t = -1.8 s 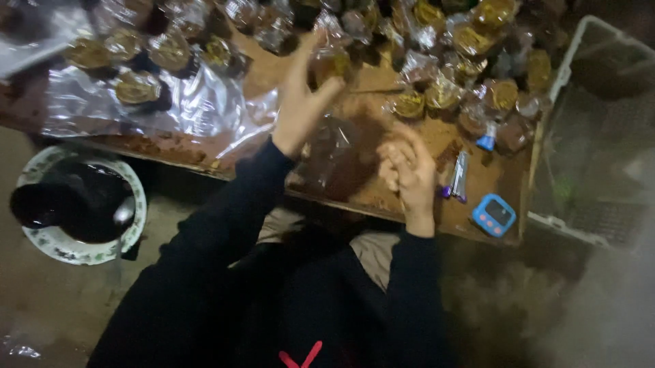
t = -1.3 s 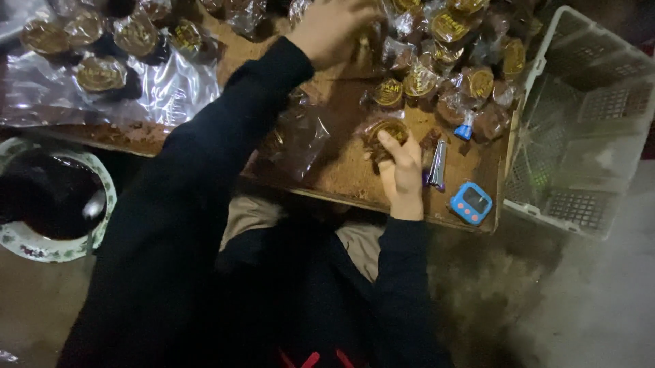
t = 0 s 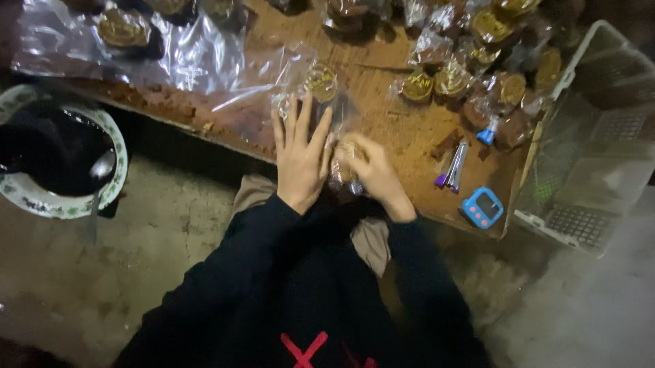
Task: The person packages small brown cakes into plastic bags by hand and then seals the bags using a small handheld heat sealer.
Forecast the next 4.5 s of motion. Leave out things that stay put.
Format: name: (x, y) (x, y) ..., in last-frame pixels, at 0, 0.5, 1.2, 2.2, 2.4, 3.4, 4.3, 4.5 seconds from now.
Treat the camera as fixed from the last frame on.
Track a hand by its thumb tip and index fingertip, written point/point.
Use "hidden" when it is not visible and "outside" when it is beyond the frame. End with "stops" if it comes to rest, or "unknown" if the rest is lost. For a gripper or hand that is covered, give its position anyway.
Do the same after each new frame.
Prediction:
clear plastic packaging bag: (307, 107) (302, 109) (288, 101) (278, 104) (282, 101) (277, 82) (297, 95) (334, 109)
wrapped brown cake with gold label: (350, 158) (353, 134) (327, 122) hidden hidden hidden hidden hidden
left hand: (327, 137)/(331, 110) (310, 155)/(324, 118) (312, 160)/(319, 128) (300, 156)/(287, 164) (300, 157)/(288, 157) (283, 128)/(266, 148) (346, 216)/(329, 223) (365, 213)/(350, 214)
right hand: (337, 157)/(333, 142) (344, 114)/(340, 107) (329, 127)/(329, 101) (311, 166)/(287, 120) (303, 153)/(295, 133) (290, 127)/(274, 93) (268, 82)/(271, 49) (324, 116)/(300, 74)

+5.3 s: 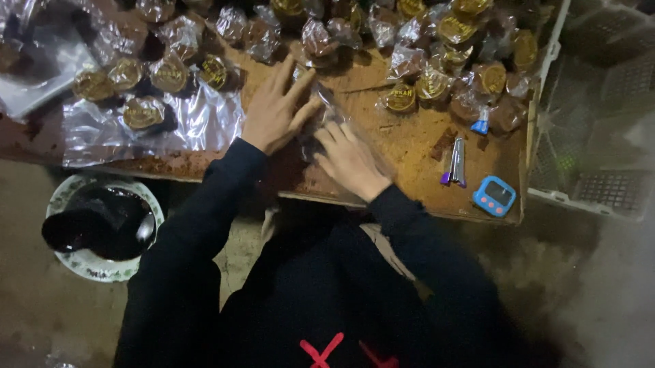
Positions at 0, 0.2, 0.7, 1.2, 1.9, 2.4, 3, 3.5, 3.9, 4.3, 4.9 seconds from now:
clear plastic packaging bag: (322, 118) (340, 121) (380, 115) (380, 115) (380, 115) (380, 115) (331, 118) (325, 122) (327, 117) (319, 112) (330, 106)
wrapped brown cake with gold label: hidden hidden hidden hidden (467, 164) (464, 155) (427, 150) (381, 144) (341, 113) hidden hidden
left hand: (318, 104)/(315, 69) (327, 108)/(320, 60) (416, 67)/(425, 44) unknown
right hand: (318, 156)/(318, 138) (327, 153)/(318, 137) (454, 148)/(446, 147) (467, 145)/(455, 145) (466, 148)/(460, 133) (469, 146)/(477, 124) (417, 154)/(418, 134) (391, 140)/(378, 121) (345, 121)/(353, 99) (356, 144)/(362, 120) (336, 154)/(342, 133)

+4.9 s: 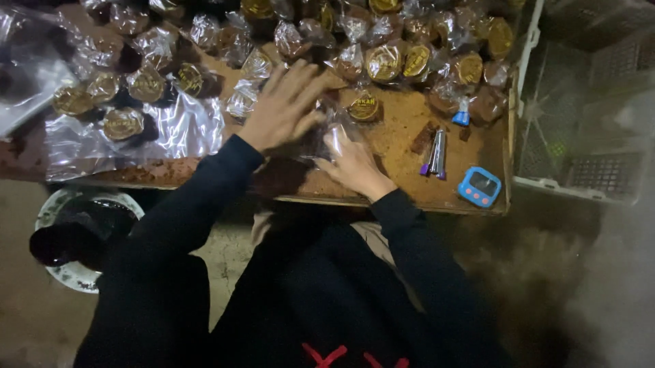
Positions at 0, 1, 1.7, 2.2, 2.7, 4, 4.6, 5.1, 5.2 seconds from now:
wrapped brown cake with gold label: (384, 62) (384, 62) (384, 62) (399, 132) hidden (412, 153) (409, 151) (425, 140) (422, 143)
wrapped brown cake with gold label: hidden hidden hidden hidden hidden hidden (423, 40) (404, 94) (406, 96)
left hand: (324, 122)/(325, 84) (329, 143)/(332, 101) (379, 97)/(389, 65) (409, 99)/(389, 86) (358, 72)/(362, 49) (387, 51)/(386, 25) (422, 42)/(411, 4) (404, 111)/(415, 71) (404, 103)/(416, 76)
right hand: (317, 161)/(323, 140) (330, 161)/(326, 146) (380, 161)/(376, 153) (412, 148)/(425, 127) (422, 153)/(460, 127) (404, 158)/(414, 145) (403, 155)/(414, 138) (423, 145)/(437, 143) (420, 151)/(437, 141)

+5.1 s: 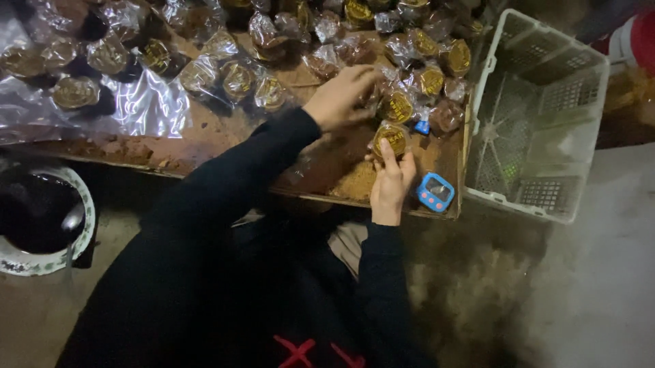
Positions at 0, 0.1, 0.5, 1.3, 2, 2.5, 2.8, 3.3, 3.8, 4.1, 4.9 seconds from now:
clear plastic packaging bag: (261, 100) (261, 100) (261, 100) (261, 105) (242, 107) (249, 109) (247, 117) (261, 113) (267, 111) (259, 112) (261, 116)
wrapped brown cake with gold label: (389, 142) (386, 145) (383, 147) (367, 148) (297, 141) (259, 125) (251, 127) hidden hidden hidden hidden
wrapped brown cake with gold label: (370, 94) (373, 97) (364, 113) hidden hidden hidden hidden hidden hidden hidden hidden
left hand: (370, 110)/(381, 73) (371, 104)/(383, 79) (367, 134)/(379, 94) (300, 163)/(297, 144) (291, 174)/(293, 151) (295, 174)/(303, 163) (304, 187)/(311, 161) (265, 118)/(258, 81) (275, 132)/(279, 79) (302, 162)/(303, 105) (310, 103)/(293, 47)
right hand: (384, 142)/(398, 142) (380, 147)/(398, 141) (371, 150)/(390, 134) (349, 155)/(354, 135) (295, 134)/(296, 116) (252, 131)/(265, 143) (253, 138)/(259, 144) (277, 145)/(288, 140) (277, 150)/(290, 124) (288, 152)/(298, 128) (278, 145)/(289, 125)

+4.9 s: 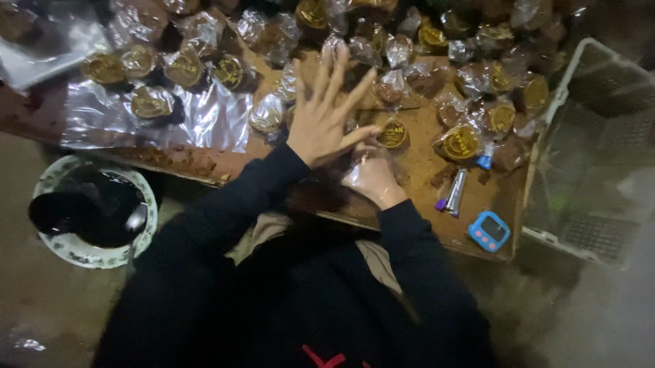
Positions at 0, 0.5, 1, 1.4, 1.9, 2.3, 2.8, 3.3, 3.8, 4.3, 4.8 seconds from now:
clear plastic packaging bag: (322, 138) (325, 139) (316, 141) (323, 147) (409, 206) (415, 229) (396, 221) (384, 225) (383, 221) (381, 211) (388, 218)
left hand: (377, 130)/(366, 73) (364, 143)/(342, 96) (365, 203)/(377, 172) (336, 117)/(346, 79) (393, 194)/(405, 187) (398, 221)/(395, 241) (391, 213)/(388, 193) (384, 239)/(380, 185) (384, 226)/(369, 221) (388, 223)/(374, 209) (381, 220)/(380, 214)
right hand: (333, 164)/(345, 143) (327, 169)/(351, 160) (360, 174)/(365, 139) (364, 147)/(364, 113) (521, 221)/outside (442, 244)/(463, 236) (388, 241)/(399, 248) (396, 202)/(426, 183) (387, 210)/(394, 219) (388, 220)/(394, 215) (451, 179)/(473, 165)

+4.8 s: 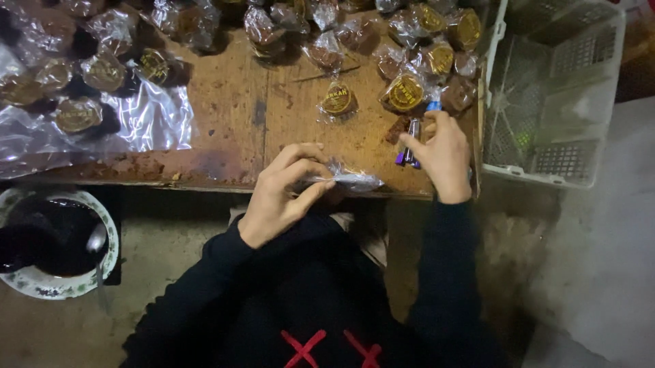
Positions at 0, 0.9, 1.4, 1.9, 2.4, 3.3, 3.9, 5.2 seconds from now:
clear plastic packaging bag: (338, 181) (333, 175) (348, 172) (347, 181) (348, 179) (352, 159) hidden hidden
small silver and purple stapler-style sealer: (410, 143) (378, 175) (402, 159) (397, 166) (398, 165) (396, 167) (395, 168) hidden
clear plastic bag with several cakes: (90, 112) (90, 112) (90, 112) (90, 112) (90, 112) (90, 112) (90, 112) (34, 107)
left hand: (332, 184)/(329, 178) (344, 181)/(341, 144) (365, 172)/(355, 143) (373, 174)/(363, 152) (368, 174)/(356, 149) (337, 189)/(325, 145) (138, 4)/(152, 5) (136, 63)/(114, 65)
right hand: (404, 138)/(423, 120) (356, 177)/(357, 172) (428, 128)/(397, 157) (450, 139)/(396, 161) (459, 140)/(400, 159) (437, 126)/(418, 152) (391, 134)/(389, 140) (307, 37)/(312, 43)

